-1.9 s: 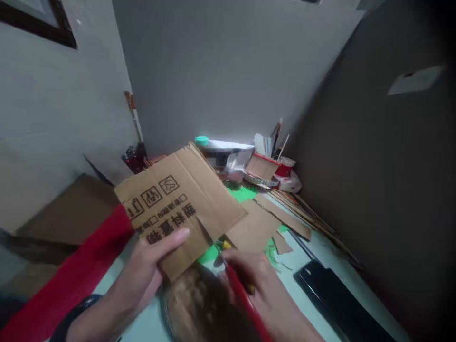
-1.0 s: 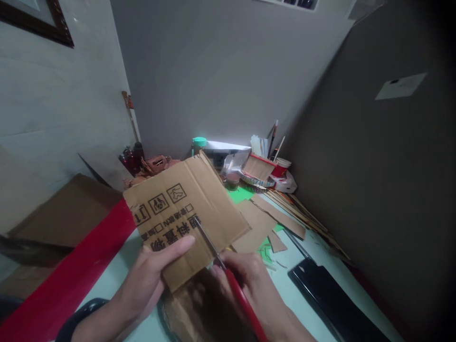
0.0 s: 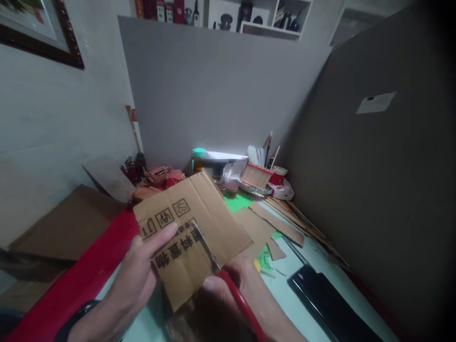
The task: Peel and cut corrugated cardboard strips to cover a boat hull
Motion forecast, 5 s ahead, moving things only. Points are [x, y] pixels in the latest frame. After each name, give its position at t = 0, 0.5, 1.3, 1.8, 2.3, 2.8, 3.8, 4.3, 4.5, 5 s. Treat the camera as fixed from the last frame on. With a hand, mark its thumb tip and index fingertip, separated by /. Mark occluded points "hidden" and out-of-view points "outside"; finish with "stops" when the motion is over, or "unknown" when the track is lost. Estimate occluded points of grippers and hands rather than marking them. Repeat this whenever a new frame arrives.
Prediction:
printed cardboard sheet: [191, 237] [183, 241] [180, 243] [181, 241] [180, 244] [178, 233] [189, 235] [187, 240] [195, 241] [193, 246]
left hand: [179, 223]/[176, 209] [179, 227]/[175, 218] [180, 230]/[172, 216] [180, 230]/[169, 209] [181, 232]/[173, 214] [176, 228]/[167, 208] [184, 229]/[179, 213] [184, 232]/[186, 219] [165, 211]/[170, 202] [186, 220]/[189, 211]
right hand: [200, 280]/[211, 295] [197, 286]/[220, 285] [206, 298]/[216, 276] [198, 296]/[217, 273] [198, 298]/[215, 274] [200, 307]/[216, 271] [204, 294]/[212, 281] [211, 267]/[217, 282] [211, 269]/[221, 281] [205, 311]/[219, 284]

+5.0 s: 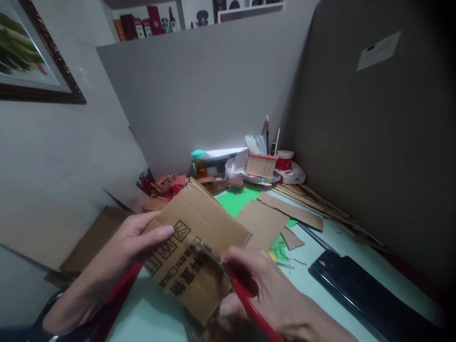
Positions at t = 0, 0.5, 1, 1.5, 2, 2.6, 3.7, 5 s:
printed cardboard sheet: [194, 249] [198, 258] [199, 266] [203, 257] [198, 265] [192, 266] [181, 268] [209, 275]
red-handled scissors: [237, 285] [237, 287] [235, 287] [237, 288] [234, 296] [237, 292] hidden [249, 287]
left hand: [181, 225]/[188, 215] [186, 235]/[194, 222] [185, 239]/[195, 225] [188, 242]/[197, 225] [188, 249]/[198, 231] [181, 241]/[192, 222] [168, 235]/[186, 220] [209, 240]/[222, 232]
right hand: [214, 312]/[229, 283] [215, 315]/[227, 288] [211, 292]/[229, 294] [213, 311]/[231, 287] [210, 326]/[230, 300] [219, 308]/[223, 292] unknown

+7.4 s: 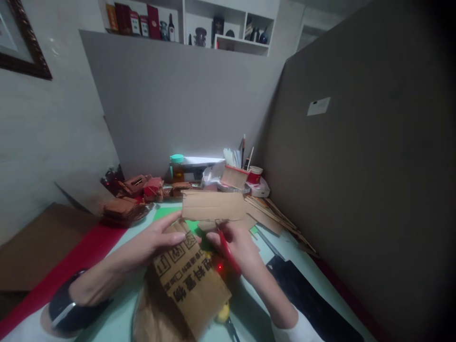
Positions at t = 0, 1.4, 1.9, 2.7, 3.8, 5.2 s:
printed cardboard sheet: [191, 280] [182, 263] [191, 212] [226, 220] [241, 217] [241, 217]
plain cardboard strip: [214, 206] [194, 235] [245, 197] [192, 212] [134, 231] [174, 289]
red-handled scissors: [225, 247] hidden [237, 244] stops
left hand: [190, 232]/[193, 210] [173, 208]/[175, 209] [176, 194]/[177, 192] [198, 204]/[201, 201] [139, 217]/[146, 210] [141, 304]/[153, 266]
right hand: [210, 231]/[216, 241] [215, 238]/[216, 226] [258, 204]/[258, 200] [234, 218]/[227, 224] [249, 238]/[247, 238] [207, 239]/[200, 240]

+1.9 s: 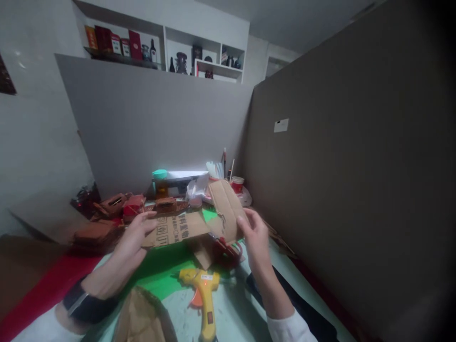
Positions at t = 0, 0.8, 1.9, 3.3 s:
printed cardboard sheet: [175, 229] [210, 234] [225, 229] [225, 229]
plain cardboard strip: [227, 209] [175, 230] [111, 258] [155, 317]
left hand: [158, 213]/[159, 210] [180, 221]/[185, 217] [116, 242]/[125, 233] [118, 341]/[132, 295]
right hand: [238, 215]/[238, 211] [217, 231]/[211, 237] [234, 249]/[232, 249] [189, 256]/[184, 259]

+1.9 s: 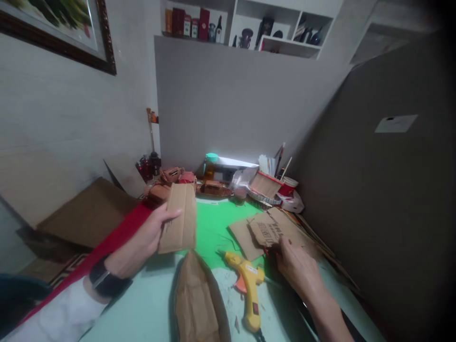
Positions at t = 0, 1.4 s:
plain cardboard strip: [179, 219] [217, 283]
left hand: [185, 207]/[188, 201] [192, 288]/[196, 256]
right hand: [280, 252]/[278, 251] [249, 243]/[239, 243]

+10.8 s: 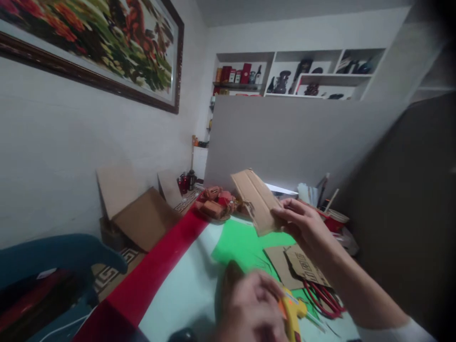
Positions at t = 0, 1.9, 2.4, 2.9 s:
plain cardboard strip: [258, 201] hidden hidden [257, 256]
right hand: [270, 207]/[280, 210] [364, 298]/[361, 275] outside outside

